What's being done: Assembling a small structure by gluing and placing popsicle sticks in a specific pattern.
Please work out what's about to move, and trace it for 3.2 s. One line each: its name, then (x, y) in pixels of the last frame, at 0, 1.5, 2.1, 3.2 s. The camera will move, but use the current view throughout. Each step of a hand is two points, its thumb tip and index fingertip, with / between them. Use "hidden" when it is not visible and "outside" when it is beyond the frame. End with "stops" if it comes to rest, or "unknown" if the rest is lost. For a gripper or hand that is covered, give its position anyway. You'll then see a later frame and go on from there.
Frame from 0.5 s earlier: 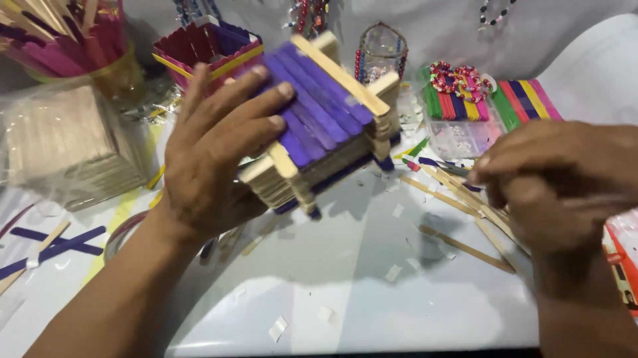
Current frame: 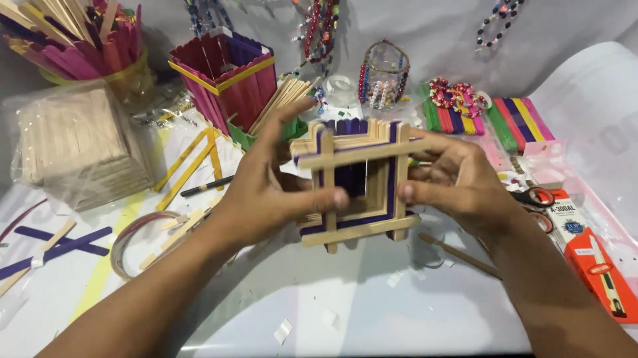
purple and natural popsicle stick box: (359, 185) (350, 239) (346, 244) (341, 243)
left hand: (343, 199)/(316, 104) (309, 213)/(309, 208) (317, 203)/(296, 223) (320, 271)/(304, 154)
right hand: (400, 191)/(383, 145) (382, 202)/(379, 190) (372, 208)/(367, 197) (372, 224)/(372, 205)

